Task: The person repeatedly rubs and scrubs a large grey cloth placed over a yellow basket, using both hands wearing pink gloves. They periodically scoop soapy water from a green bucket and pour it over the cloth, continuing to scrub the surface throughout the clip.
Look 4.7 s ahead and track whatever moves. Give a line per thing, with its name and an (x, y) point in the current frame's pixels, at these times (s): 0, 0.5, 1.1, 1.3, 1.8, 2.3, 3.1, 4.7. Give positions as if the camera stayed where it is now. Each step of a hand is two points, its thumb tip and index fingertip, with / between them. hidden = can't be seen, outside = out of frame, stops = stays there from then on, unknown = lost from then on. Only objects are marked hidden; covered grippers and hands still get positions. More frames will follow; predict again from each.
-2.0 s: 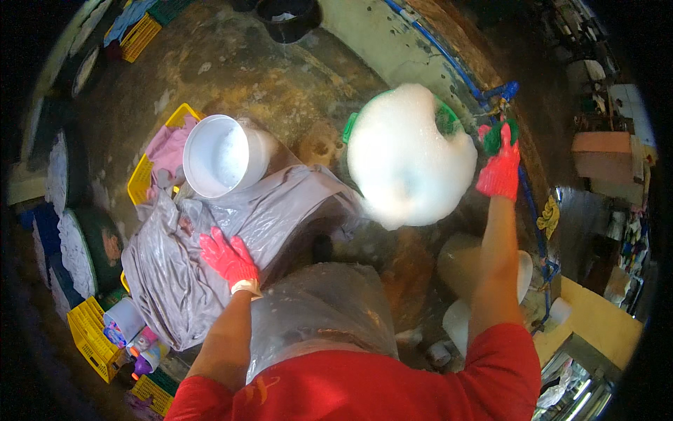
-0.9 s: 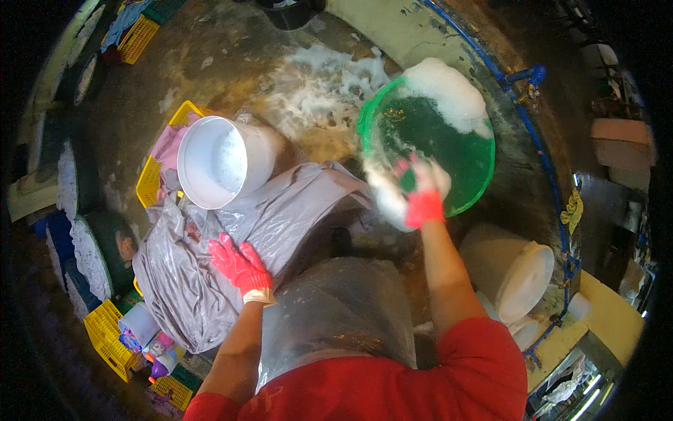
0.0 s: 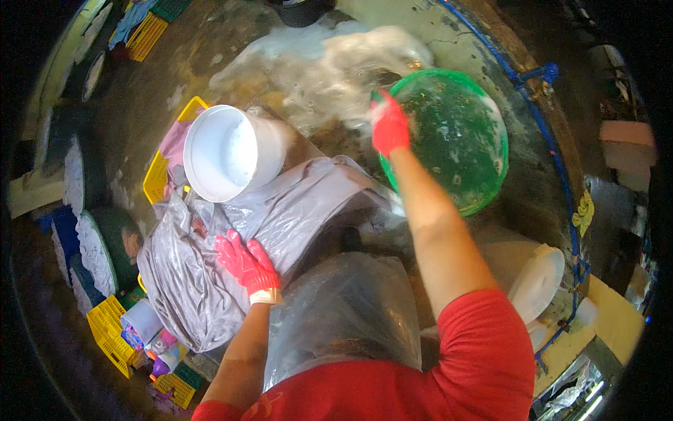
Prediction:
large grey cloth: (240, 229) (239, 237) (220, 255) (217, 258) (218, 251) (216, 258) (189, 267) (218, 246)
green scrubbing pad: (375, 99) (276, 201) (191, 313) (192, 285) (203, 295) (265, 265) (264, 249) (217, 281)
left hand: (252, 245)/(232, 234) (257, 240)/(238, 226) (203, 316)/(186, 306) (207, 320)/(193, 310) (211, 314)/(199, 304) (204, 312)/(204, 309) (138, 231)/(121, 222) (198, 309)/(191, 304)
right hand: (378, 105)/(382, 93) (434, 172)/(435, 169) (199, 327)/(192, 312) (196, 281)/(189, 270) (206, 294)/(195, 279) (254, 267)/(256, 244) (247, 253)/(249, 219) (223, 284)/(208, 272)

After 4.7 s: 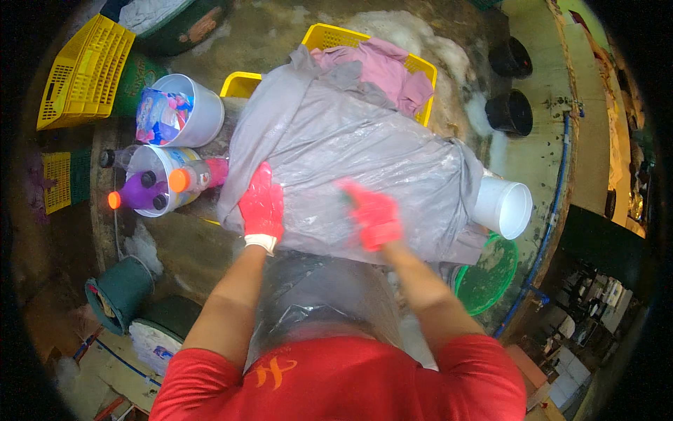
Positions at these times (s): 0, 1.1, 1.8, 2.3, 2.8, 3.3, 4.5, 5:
large grey cloth: (352, 168) (367, 179) (364, 177) (375, 184) (361, 177) (367, 176) (352, 175) (375, 174)
green scrubbing pad: (349, 200) (453, 227) (441, 232) (546, 172) (501, 232) (253, 220) (276, 222) (445, 215)
left hand: (270, 182)/(259, 166) (339, 186)/(340, 155) (277, 210)/(241, 208) (207, 83)/(222, 40) (243, 220)/(237, 185) (254, 214)/(244, 206) (242, 179)/(241, 176) (269, 111)/(247, 98)
right hand: (352, 210)/(350, 184) (450, 228)/(452, 214) (442, 227)/(436, 218) (561, 170)/(538, 152) (506, 224)/(497, 211) (260, 223)/(255, 207) (275, 228)/(277, 212) (443, 215)/(449, 200)

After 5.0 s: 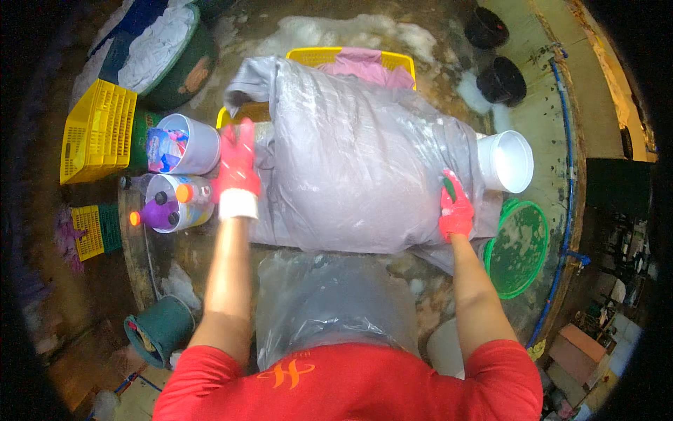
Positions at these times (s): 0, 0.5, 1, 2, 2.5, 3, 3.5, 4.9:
large grey cloth: (363, 163) (373, 163) (343, 172) (352, 169) (340, 157) (374, 168) (355, 178) (342, 187)
green scrubbing pad: (449, 188) (349, 183) (427, 122) (394, 166) (397, 193) (443, 187) (265, 235) (406, 191)
left hand: (247, 127)/(232, 124) (284, 197)/(271, 182) (245, 211)/(242, 216) (243, 216)/(234, 210) (162, 97)/(149, 74) (315, 169)/(267, 171) (236, 210)/(232, 213) (198, 256)/(204, 242)
right hand: (446, 189)/(449, 172) (347, 191)/(355, 168) (408, 120)/(418, 109) (392, 174)/(395, 153) (393, 207)/(397, 182) (437, 186)/(444, 168) (269, 237)/(263, 222) (401, 207)/(406, 188)

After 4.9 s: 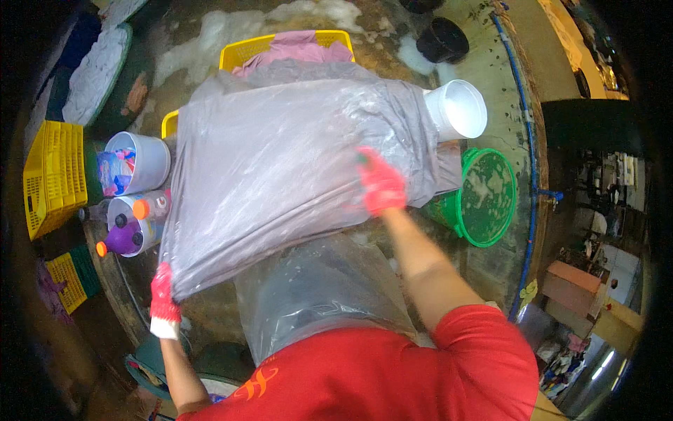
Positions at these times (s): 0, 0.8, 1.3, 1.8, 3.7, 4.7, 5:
large grey cloth: (300, 168) (331, 153) (327, 156) (299, 153) (285, 156) (288, 156) (292, 156)
green scrubbing pad: (364, 160) (463, 87) (239, 212) (281, 138) (259, 214) (329, 151) (343, 120)
left hand: (173, 269)/(177, 253) (222, 210)/(218, 186) (222, 211)/(221, 209) (196, 234)/(190, 232) (205, 223)/(191, 230) (322, 194)/(314, 161) (333, 192)/(320, 158)
right hand: (362, 177)/(363, 158) (464, 78)/(445, 79) (242, 217)/(241, 206) (273, 156)/(281, 141) (282, 191)/(271, 176) (328, 151)/(332, 131) (337, 128)/(348, 112)

